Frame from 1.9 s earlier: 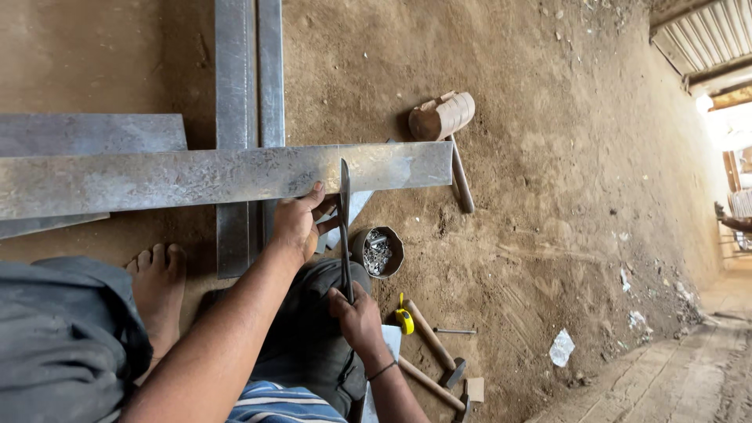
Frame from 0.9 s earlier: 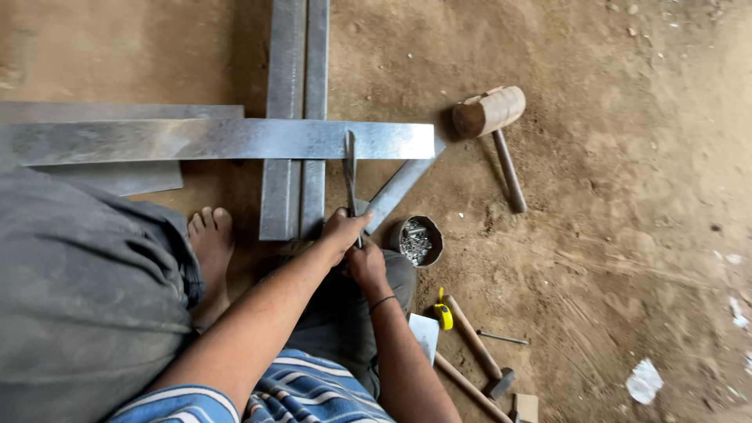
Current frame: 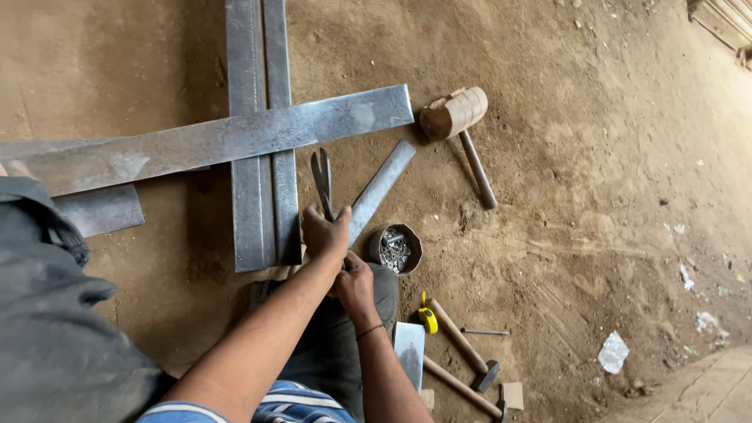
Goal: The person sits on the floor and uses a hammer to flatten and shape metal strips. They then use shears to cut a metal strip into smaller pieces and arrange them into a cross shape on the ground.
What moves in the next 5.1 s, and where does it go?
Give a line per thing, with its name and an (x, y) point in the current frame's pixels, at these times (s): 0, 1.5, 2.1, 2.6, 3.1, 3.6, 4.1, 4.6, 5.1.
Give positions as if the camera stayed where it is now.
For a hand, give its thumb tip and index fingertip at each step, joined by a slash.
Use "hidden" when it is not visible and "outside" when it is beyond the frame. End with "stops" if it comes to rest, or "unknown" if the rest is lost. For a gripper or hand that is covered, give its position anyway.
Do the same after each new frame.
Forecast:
long metal strip: (211, 142) (211, 142) (211, 142) (211, 142) (222, 159) (229, 166) (229, 166) (229, 166) (221, 163)
left hand: (347, 203)/(318, 200) (350, 198)/(326, 202) (353, 198)/(338, 215) (349, 197)/(326, 204) (289, 170)/(297, 127) (342, 195)/(311, 176) (348, 196)/(337, 215) (347, 195)/(335, 216) (295, 176)/(300, 126)
right hand: (330, 268)/(329, 256) (335, 256)/(352, 242) (325, 258)/(323, 259) (325, 256)/(325, 250) (335, 251)/(338, 231) (322, 258)/(320, 253) (326, 255)/(318, 253) (314, 258)/(321, 250) (327, 250)/(328, 239)

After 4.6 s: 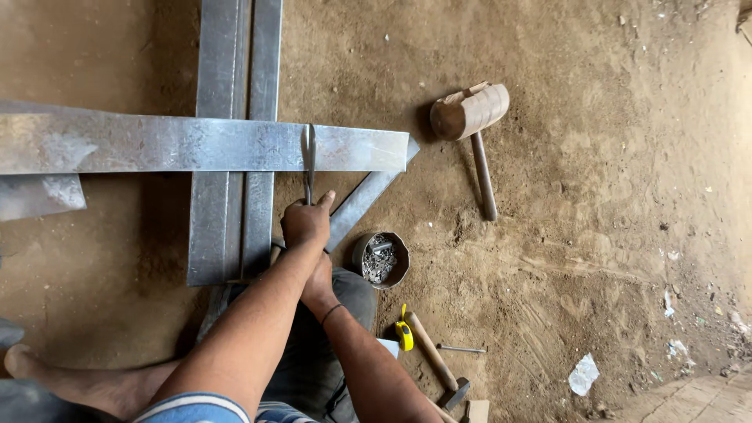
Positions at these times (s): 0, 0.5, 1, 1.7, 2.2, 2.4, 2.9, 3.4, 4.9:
long metal strip: (202, 145) (192, 139) (184, 147) (205, 142) (205, 142) (205, 142) (195, 143) (183, 152) (180, 147)
left hand: (334, 192)/(319, 212) (276, 168)/(287, 111) (295, 179)/(297, 140) (335, 198)/(318, 215) (330, 194)/(312, 208) (316, 197)/(297, 163) (280, 159)/(291, 122) (302, 180)/(300, 140) (281, 167)/(292, 113)
right hand: (291, 254)/(299, 245) (303, 253)/(306, 240) (298, 247)/(303, 252) (292, 261)/(301, 247) (285, 251)/(293, 243) (300, 256)/(306, 244) (302, 247)/(316, 226) (294, 245)/(302, 250) (299, 254)/(304, 236)

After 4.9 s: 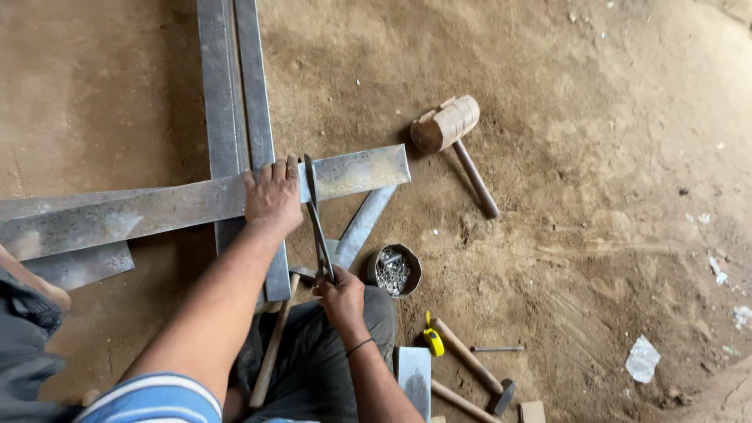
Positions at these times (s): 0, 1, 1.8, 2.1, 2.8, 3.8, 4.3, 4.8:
long metal strip: (202, 202) (204, 206) (212, 206) (212, 206) (188, 206) (183, 212) (182, 213) (172, 214)
left hand: (289, 203)/(289, 156) (292, 203)/(295, 163) (331, 218)/(320, 241) (333, 216)/(319, 237) (280, 204)/(281, 170) (296, 212)/(285, 173) stops
right hand: (319, 279)/(321, 262) (313, 264)/(313, 275) (301, 276)/(309, 274) (299, 279)/(311, 275) (320, 254)/(325, 248) (310, 259)/(319, 274) (319, 253)/(317, 255) (310, 253)/(316, 260)

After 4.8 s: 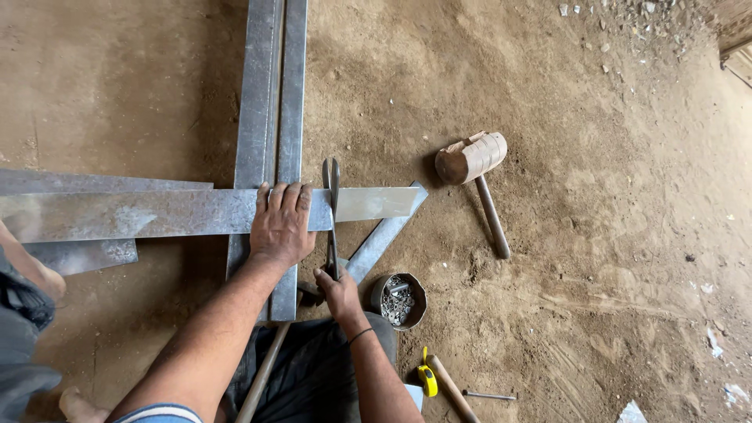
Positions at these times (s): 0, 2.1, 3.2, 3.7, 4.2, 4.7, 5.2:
long metal strip: (182, 213) (129, 178) stops
metal shears: (333, 226) (359, 275) (377, 319) (363, 297) stops
short rectangular metal piece: hidden (341, 200) (341, 200) (341, 200) (336, 195) (325, 217) (230, 245)
right hand: (315, 269)/(319, 277) (365, 271)/(365, 257) (390, 366)/(389, 343) (367, 410)/(406, 403) (364, 419)/(403, 408) (368, 417)/(401, 405) (406, 360)/(408, 357)

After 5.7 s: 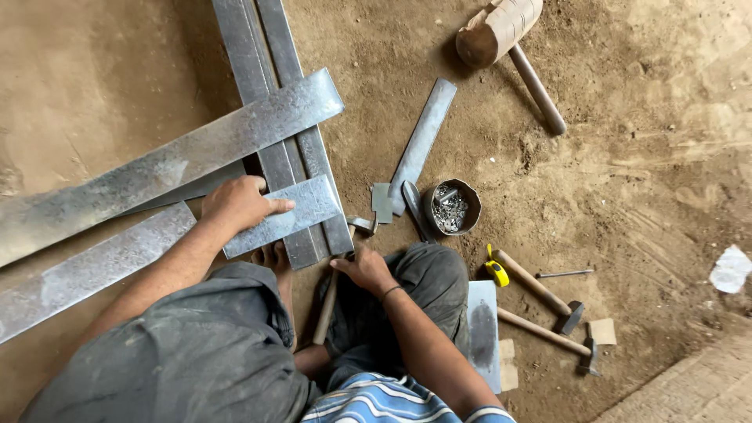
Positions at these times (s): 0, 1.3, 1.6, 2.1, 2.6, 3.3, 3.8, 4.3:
short rectangular metal piece: (282, 216) (284, 212) (284, 210) (284, 209) (282, 209) (268, 170) (265, 192) (271, 188)
small wooden-handled hammer: (333, 282) (372, 219) (365, 216) (414, 233) (383, 214) (392, 227) (378, 244) (391, 229)
left hand: (291, 210)/(261, 203) (300, 206)/(264, 201) (299, 205)/(264, 202) (296, 202)/(261, 201) (296, 203)/(263, 197) (270, 179)/(269, 184) (278, 193)/(275, 199) (286, 194)/(277, 215)
right hand: (336, 263)/(350, 250) (376, 233)/(374, 257) (374, 235)/(377, 259) (405, 260)/(397, 281) (384, 241)/(382, 261) (392, 246)/(389, 268) (386, 265)/(382, 281) (389, 259)/(383, 283)

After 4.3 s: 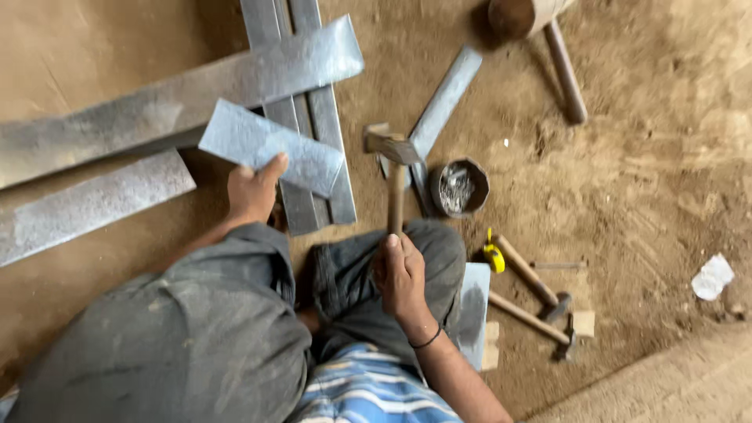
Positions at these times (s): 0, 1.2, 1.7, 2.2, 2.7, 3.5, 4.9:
short rectangular metal piece: (271, 147) (282, 147) (282, 156) (284, 158) (293, 159) (291, 166) (272, 169)
small wooden-handled hammer: (396, 206) (352, 233) (334, 218) (379, 230) (396, 239) (409, 213) (367, 222)
left hand: (287, 155)/(275, 176) (261, 145)/(269, 152) (269, 153)/(274, 158) (268, 156)/(270, 167) (275, 170)/(258, 200) (262, 176)/(257, 172) (243, 179)/(238, 181)
right hand: (389, 236)/(381, 259) (361, 259)/(368, 276) (353, 251)/(359, 267) (388, 252)/(382, 276) (398, 264)/(392, 288) (399, 241)/(389, 261) (372, 242)/(366, 264)

